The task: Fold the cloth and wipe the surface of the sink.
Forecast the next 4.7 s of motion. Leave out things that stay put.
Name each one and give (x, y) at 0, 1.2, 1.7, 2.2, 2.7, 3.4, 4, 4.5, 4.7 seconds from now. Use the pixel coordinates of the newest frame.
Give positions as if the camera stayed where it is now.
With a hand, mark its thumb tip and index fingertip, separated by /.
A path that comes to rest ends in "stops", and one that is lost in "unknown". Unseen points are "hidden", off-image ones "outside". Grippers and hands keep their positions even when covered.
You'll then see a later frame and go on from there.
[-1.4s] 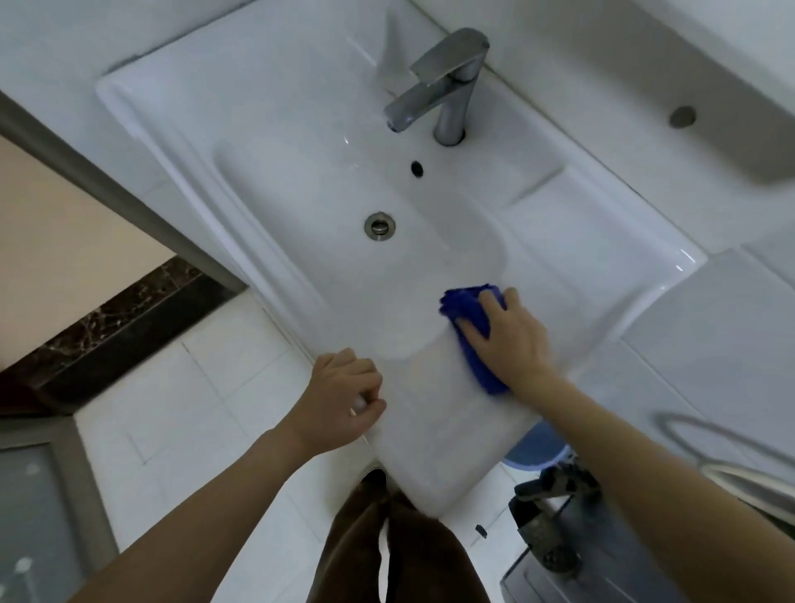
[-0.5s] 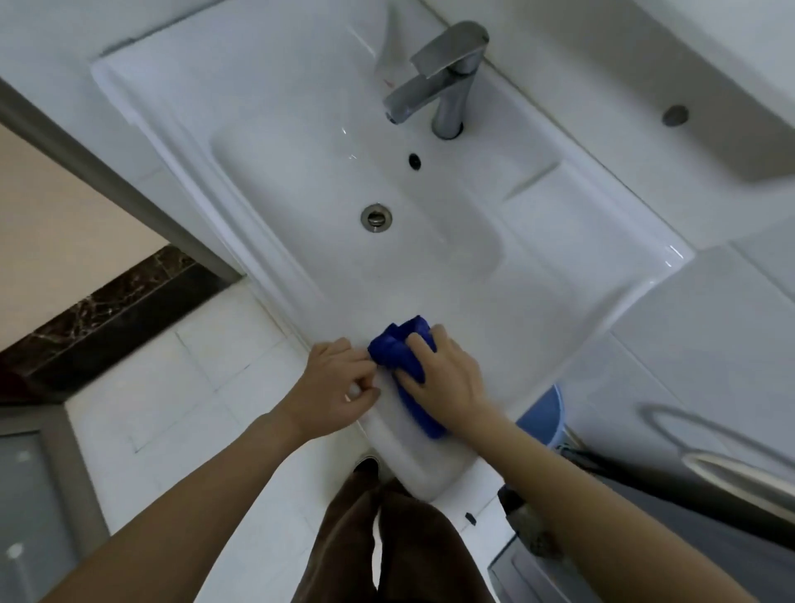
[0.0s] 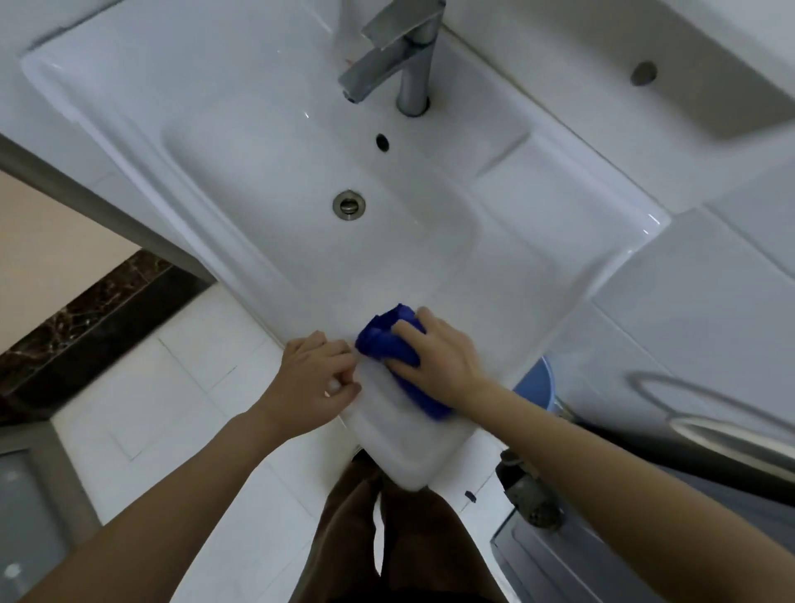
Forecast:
blue cloth: (397, 352) (478, 171) (438, 160) (433, 176) (374, 357) (399, 394) (351, 525) (43, 505) (5, 430)
left hand: (355, 384)/(340, 384) (355, 386)/(341, 383) (355, 382)/(343, 381) (355, 376)/(343, 379) (354, 372)/(346, 379) (352, 393)/(350, 388) outside outside outside
right hand: (390, 361)/(404, 340) (477, 159)/(492, 145) (434, 144)/(453, 131) (429, 177)/(445, 157) (367, 360)/(382, 339) (389, 383)/(405, 363) (326, 514)/(350, 483) (15, 487)/(43, 477) outside/(2, 407)

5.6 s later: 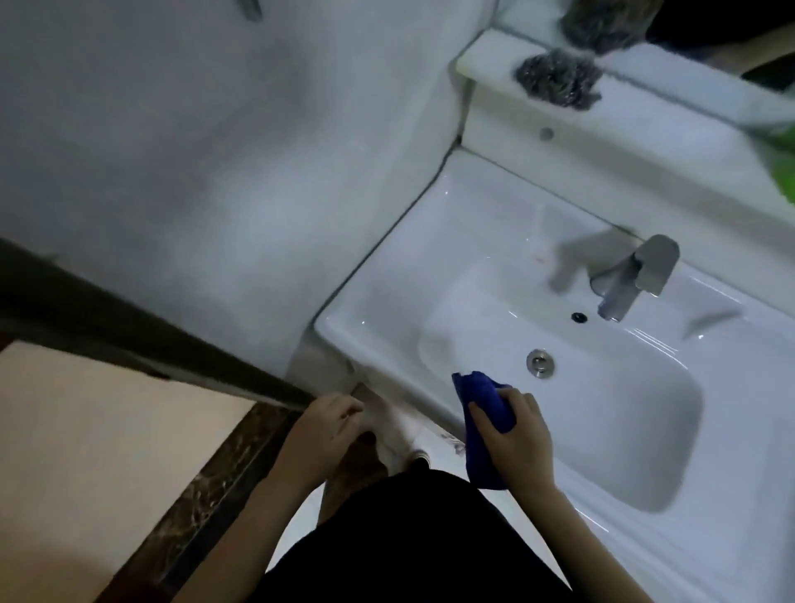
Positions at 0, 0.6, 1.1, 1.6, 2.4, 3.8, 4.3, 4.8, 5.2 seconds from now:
blue cloth: (483, 423) (533, 295) (523, 248) (524, 264) (532, 250) (517, 231) (508, 216) (538, 221) (481, 179)
left hand: (362, 413)/(363, 415) (461, 256)/(464, 239) (449, 261)/(454, 244) stops
right hand: (475, 407)/(487, 398) (539, 280)/(549, 284) (531, 243)/(539, 252) (535, 254)/(543, 264) (537, 242)/(549, 253) (517, 242)/(520, 223) (514, 225)/(511, 203) (532, 228)/(543, 203) (488, 201)/(491, 173)

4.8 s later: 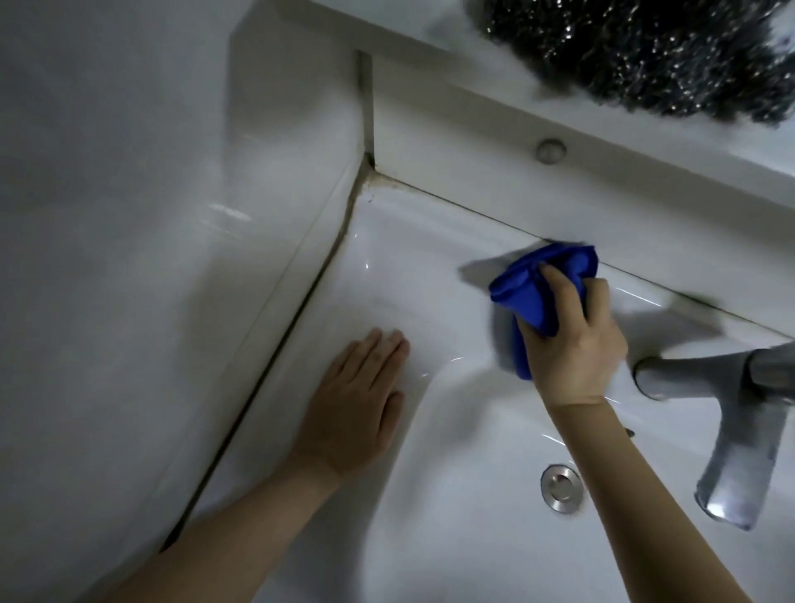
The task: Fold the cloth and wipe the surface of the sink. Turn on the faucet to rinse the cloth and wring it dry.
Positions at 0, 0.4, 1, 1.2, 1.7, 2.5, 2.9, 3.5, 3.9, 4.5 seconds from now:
blue cloth: (538, 295) (424, 229) (546, 346) (591, 374) (434, 373) outside outside outside outside outside
left hand: (393, 389)/(401, 342) (392, 389)/(398, 343) (394, 387)/(399, 342) (394, 384)/(399, 340) (384, 384)/(394, 342) (384, 385)/(399, 344) (377, 400)/(391, 358) outside outside outside
right hand: (528, 304)/(546, 266) (444, 264)/(441, 218) (555, 340)/(572, 343) (596, 363)/(619, 366) (420, 371)/(435, 348) outside/(391, 582) outside outside outside outside

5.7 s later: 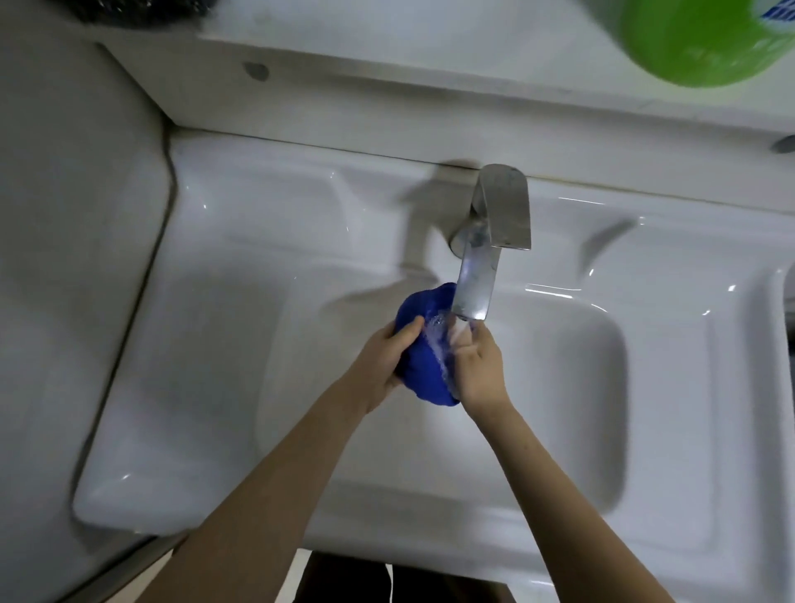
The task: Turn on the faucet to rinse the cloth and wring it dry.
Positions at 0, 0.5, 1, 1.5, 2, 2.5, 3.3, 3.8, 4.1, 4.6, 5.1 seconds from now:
blue cloth: (429, 344) (425, 341) (442, 362) (432, 357) (420, 357) (458, 359) (450, 351) (427, 372) (446, 368) (424, 368) (444, 361)
left hand: (425, 320)/(439, 319) (429, 330)/(441, 349) (430, 331)/(441, 343) (426, 316)/(431, 334) (424, 320)/(430, 341) (449, 355)/(455, 355) (431, 335)/(440, 344) (430, 341)/(434, 354) (453, 352)/(451, 367) (429, 344)/(431, 352) (438, 345)/(447, 353)
right hand: (451, 328)/(445, 334) (419, 325)/(431, 345) (456, 322)/(455, 323) (447, 332)/(444, 336) (414, 339)/(421, 366) (457, 316)/(459, 315) (469, 320)/(468, 327) (417, 328)/(424, 355) (438, 319)/(443, 334) (420, 345)/(428, 379) (449, 322)/(448, 335)

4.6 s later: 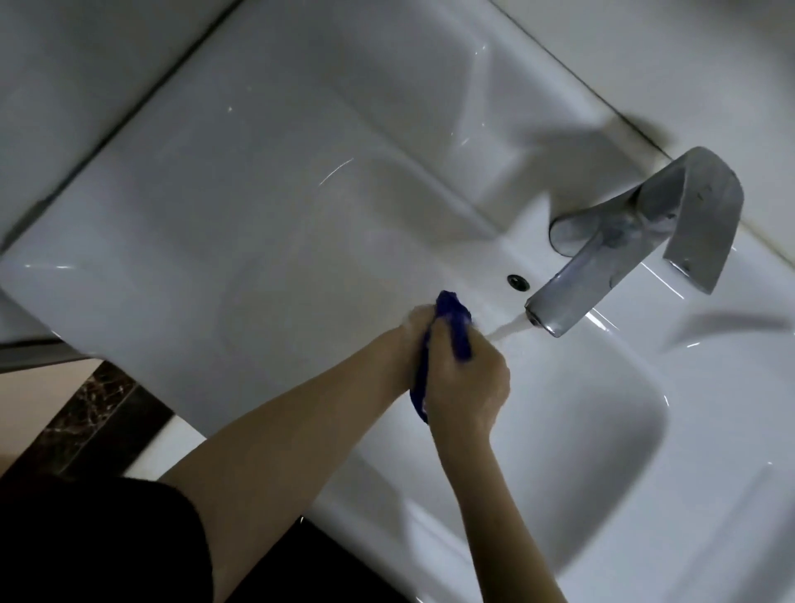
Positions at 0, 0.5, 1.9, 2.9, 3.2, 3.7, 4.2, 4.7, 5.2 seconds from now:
blue cloth: (442, 342) (463, 345) (447, 350) (428, 360) (457, 446) (535, 447) (425, 476) (511, 423) (605, 527)
metal faucet lever: (707, 218) (707, 218) (707, 218) (714, 217) (712, 242) stops
left hand: (459, 319)/(458, 330) (466, 324)/(471, 339) (473, 271)/(454, 304) (450, 283)/(456, 308) (580, 320)/(558, 361) outside/(594, 329) outside/(452, 504) (436, 429)/(540, 359) (532, 346)/(624, 370)
right hand: (455, 317)/(443, 357) (494, 308)/(487, 322) (481, 337)/(463, 361) (569, 324)/(659, 255) (339, 565)/(573, 358) (499, 522)/(567, 540) (607, 473)/(576, 425) (524, 463)/(550, 442) outside/(492, 532)

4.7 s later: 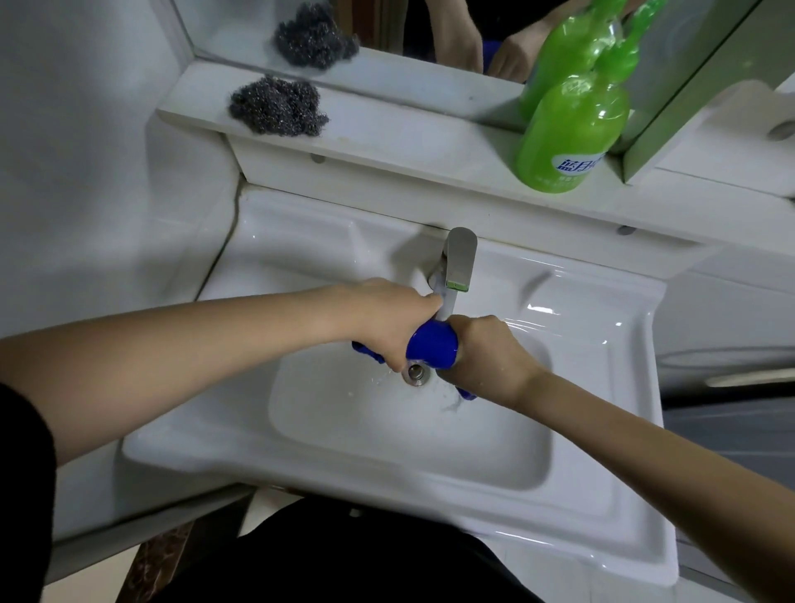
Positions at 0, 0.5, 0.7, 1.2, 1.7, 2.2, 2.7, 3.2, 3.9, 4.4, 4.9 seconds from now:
blue cloth: (426, 346) (460, 349) (457, 367) (424, 372) (407, 403) (430, 350) (458, 357) (457, 379) (441, 318) (412, 375) (413, 355)
left hand: (402, 363)/(421, 317) (419, 317)/(444, 305) (418, 322)/(437, 320) (394, 386)/(389, 371) (416, 429)/(428, 438) (398, 371)/(407, 337) (421, 326)/(442, 306) (425, 360)/(432, 354) (407, 306)/(411, 260) (411, 372)/(395, 334) (388, 354)/(391, 310)
right hand: (441, 360)/(444, 346) (434, 369)/(425, 365) (430, 372)/(444, 373) (428, 385)/(426, 341) (435, 356)/(431, 332) (465, 360)/(456, 326) (427, 385)/(446, 381) (435, 405)/(454, 401) (444, 359)/(448, 347) (415, 371)/(406, 367) (440, 346)/(444, 321)

